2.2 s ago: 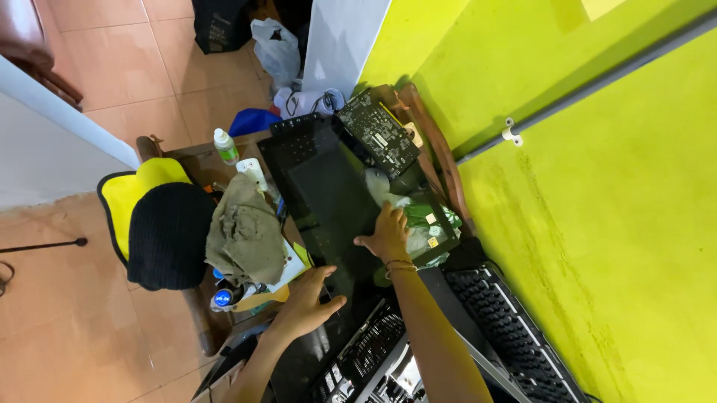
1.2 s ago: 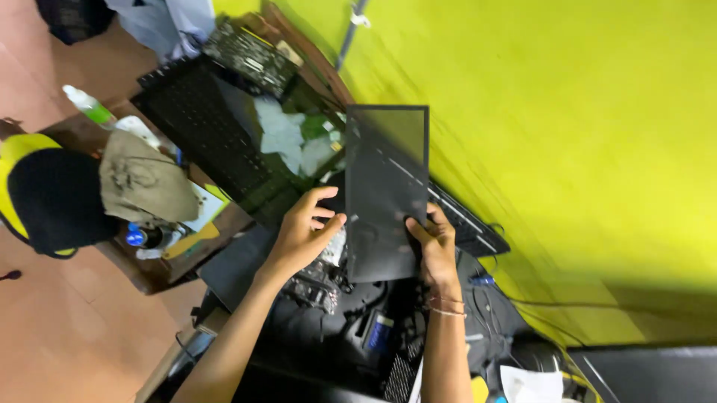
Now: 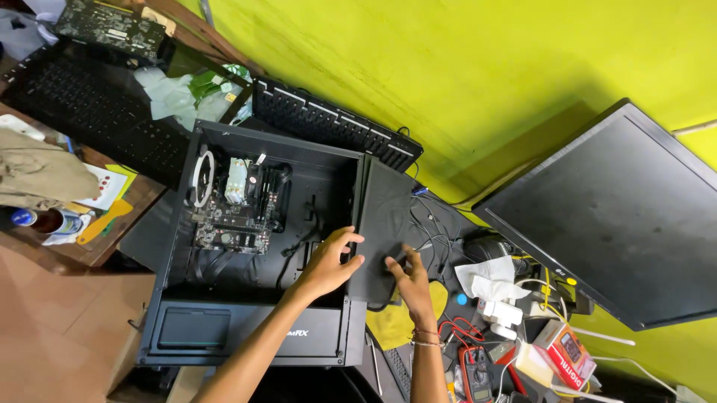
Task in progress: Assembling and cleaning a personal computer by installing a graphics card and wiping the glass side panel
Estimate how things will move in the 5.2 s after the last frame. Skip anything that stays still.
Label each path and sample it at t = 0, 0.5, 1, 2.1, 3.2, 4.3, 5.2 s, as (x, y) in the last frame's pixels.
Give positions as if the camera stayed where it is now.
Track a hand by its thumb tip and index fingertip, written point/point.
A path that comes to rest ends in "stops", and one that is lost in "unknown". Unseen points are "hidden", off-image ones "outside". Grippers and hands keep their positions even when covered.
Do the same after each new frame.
black mesh dust filter: (382, 232) (376, 248) (372, 236) (375, 239) hidden (370, 259) (363, 262)
left hand: (359, 260)/(363, 240) (366, 280)/(371, 251) (346, 275)/(349, 251) (353, 267)/(358, 252) (382, 208)/(385, 175) (380, 208)/(388, 179) (378, 219)/(389, 181)
right hand: (388, 256)/(402, 245) (370, 255)/(376, 240) (379, 247)/(385, 230) (378, 247)/(372, 236) (377, 251)/(374, 238) (379, 273)/(374, 259) (374, 273)/(367, 262)

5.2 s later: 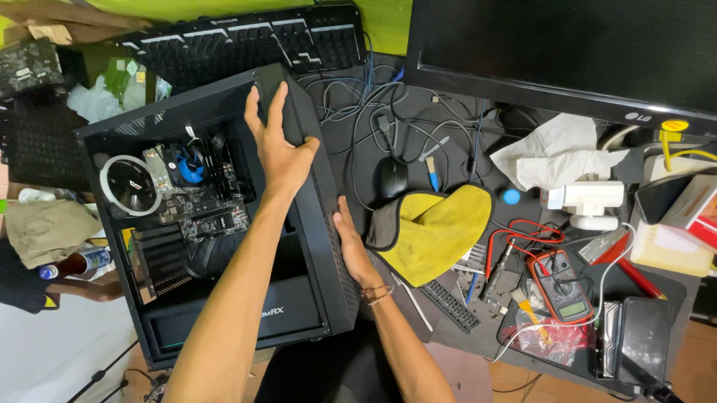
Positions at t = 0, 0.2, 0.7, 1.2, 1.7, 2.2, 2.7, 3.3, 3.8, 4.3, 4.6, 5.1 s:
ASUS graphics card: (28, 71) (28, 71) (28, 71) (28, 71) (28, 71) (28, 71) (28, 71) (27, 64) (41, 65) (47, 78) (1, 102) (85, 184)
left hand: (309, 143)/(286, 84) (308, 142)/(284, 85) (306, 140)/(282, 86) (304, 139)/(280, 87) (274, 138)/(255, 118) (61, 162)/(69, 164) (112, 175)/(111, 182) (54, 141)/(29, 136) outside outside outside outside
right hand: (338, 213)/(342, 197) (338, 215)/(342, 199) (337, 217)/(341, 199) (331, 206)/(334, 185) (288, 160)/(279, 169) (64, 150)/(62, 139) (42, 116)/(31, 101) (36, 86)/(4, 39) (22, 85)/(44, 43) (25, 62)/(58, 50) outside (92, 161)/(107, 140)

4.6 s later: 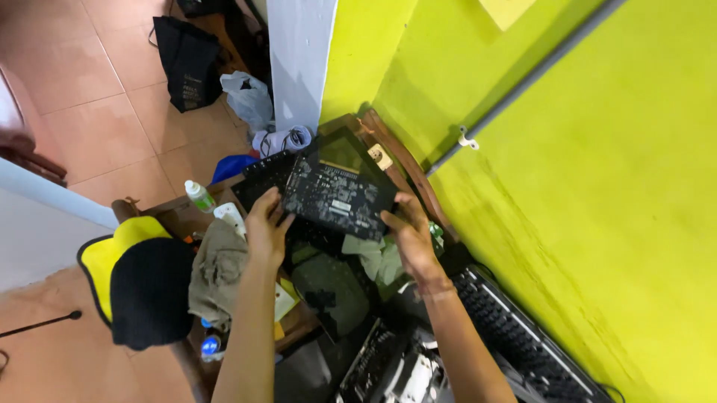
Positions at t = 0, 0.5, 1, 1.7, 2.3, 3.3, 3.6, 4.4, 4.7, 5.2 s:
ASUS graphics card: (338, 199) outside outside outside outside outside outside outside outside outside
left hand: (275, 195)/(278, 189) outside outside outside outside outside outside outside outside outside
right hand: (384, 213)/(393, 199) outside outside outside outside outside outside outside outside outside

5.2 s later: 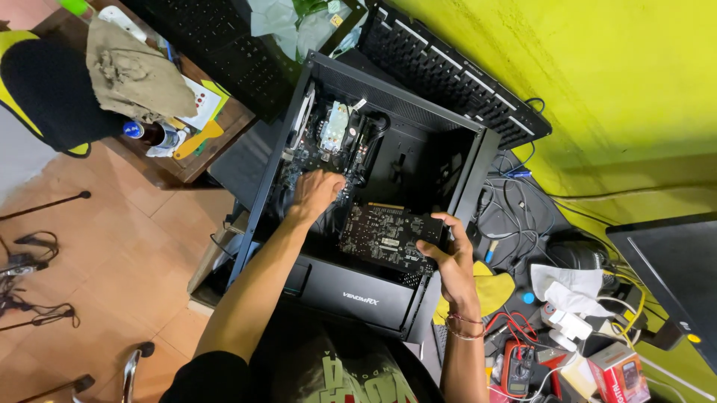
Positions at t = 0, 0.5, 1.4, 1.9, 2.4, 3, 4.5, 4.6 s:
ASUS graphics card: (392, 238) (375, 225) (343, 201) (346, 193) (334, 186) (332, 178) (326, 184) (326, 185)
left hand: (340, 191)/(342, 190) (340, 195)/(331, 186) (320, 209)/(343, 193) (321, 196)/(343, 180) (289, 176)/(294, 165) (294, 177)/(277, 158) (285, 182)/(270, 166) (285, 181)/(270, 166)
right hand: (419, 245)/(433, 215) (417, 224)/(426, 205) (377, 200)/(368, 200) (374, 190)/(358, 196) (373, 185)/(360, 198) (372, 180)/(361, 193) (366, 194)/(367, 192) (366, 193)/(367, 192)

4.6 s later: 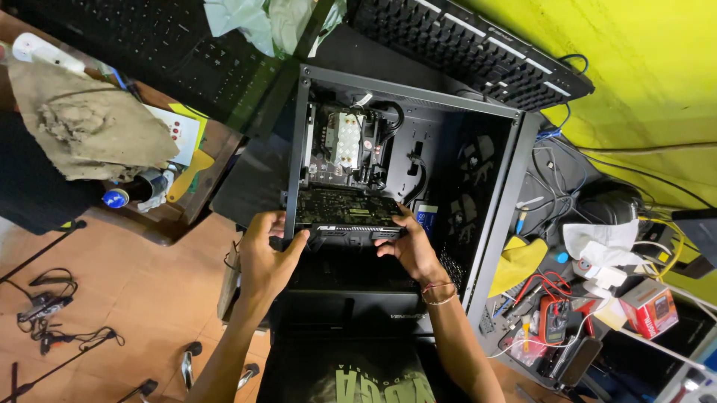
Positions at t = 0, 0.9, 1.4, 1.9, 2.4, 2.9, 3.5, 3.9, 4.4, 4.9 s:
ASUS graphics card: (348, 217) (349, 213) (354, 209) (355, 209) (354, 214) (353, 208) (353, 207) stops
left hand: (306, 231)/(285, 217) (306, 223)/(286, 210) (302, 215)/(286, 198) (312, 223)/(287, 195) (308, 232)/(285, 204) (306, 224)/(278, 197) (307, 209)/(284, 191) (305, 204)/(277, 183) (307, 200)/(278, 187) (305, 197)/(278, 186)
right hand: (394, 216)/(389, 203) (400, 208)/(390, 202) (391, 217)/(390, 208) (395, 215)/(397, 205) (394, 220)/(399, 203) (392, 214)/(397, 200) (388, 214)/(396, 198) (385, 207)/(397, 196) stops

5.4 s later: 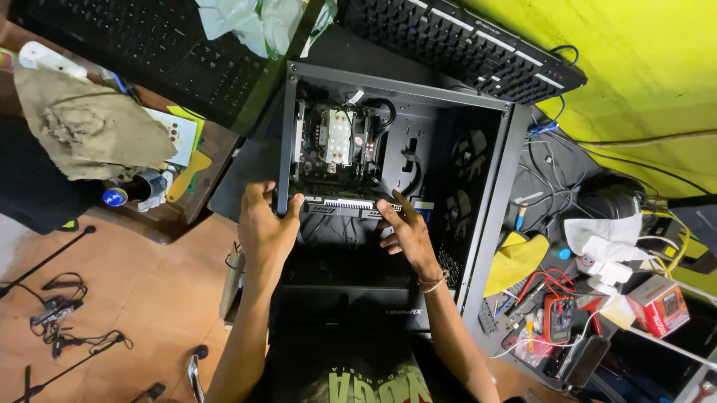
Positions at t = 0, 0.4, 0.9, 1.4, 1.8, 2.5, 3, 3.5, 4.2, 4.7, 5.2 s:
tinted glass side panel: (179, 47) (179, 47) (179, 47) (179, 47) outside (162, 1) outside (267, 197) (382, 225) (376, 213) (370, 202)
left hand: (297, 198)/(270, 187) (305, 202)/(271, 188) (301, 192)/(271, 173) (229, 128)/(226, 125) (202, 98)/(189, 112) (142, 77)/(146, 101) (107, 89)/(108, 113) (196, 257)/(187, 269) (302, 263)/(271, 266) (297, 251)/(270, 251) (272, 231)/(265, 249)
right hand: (378, 202)/(391, 196) (378, 199)/(387, 198) (373, 189)/(378, 186) (290, 81)/(279, 67) outside outside outside (439, 121)/(423, 112) (481, 243)/(488, 228) (460, 258)/(461, 252) (429, 231)/(475, 204)

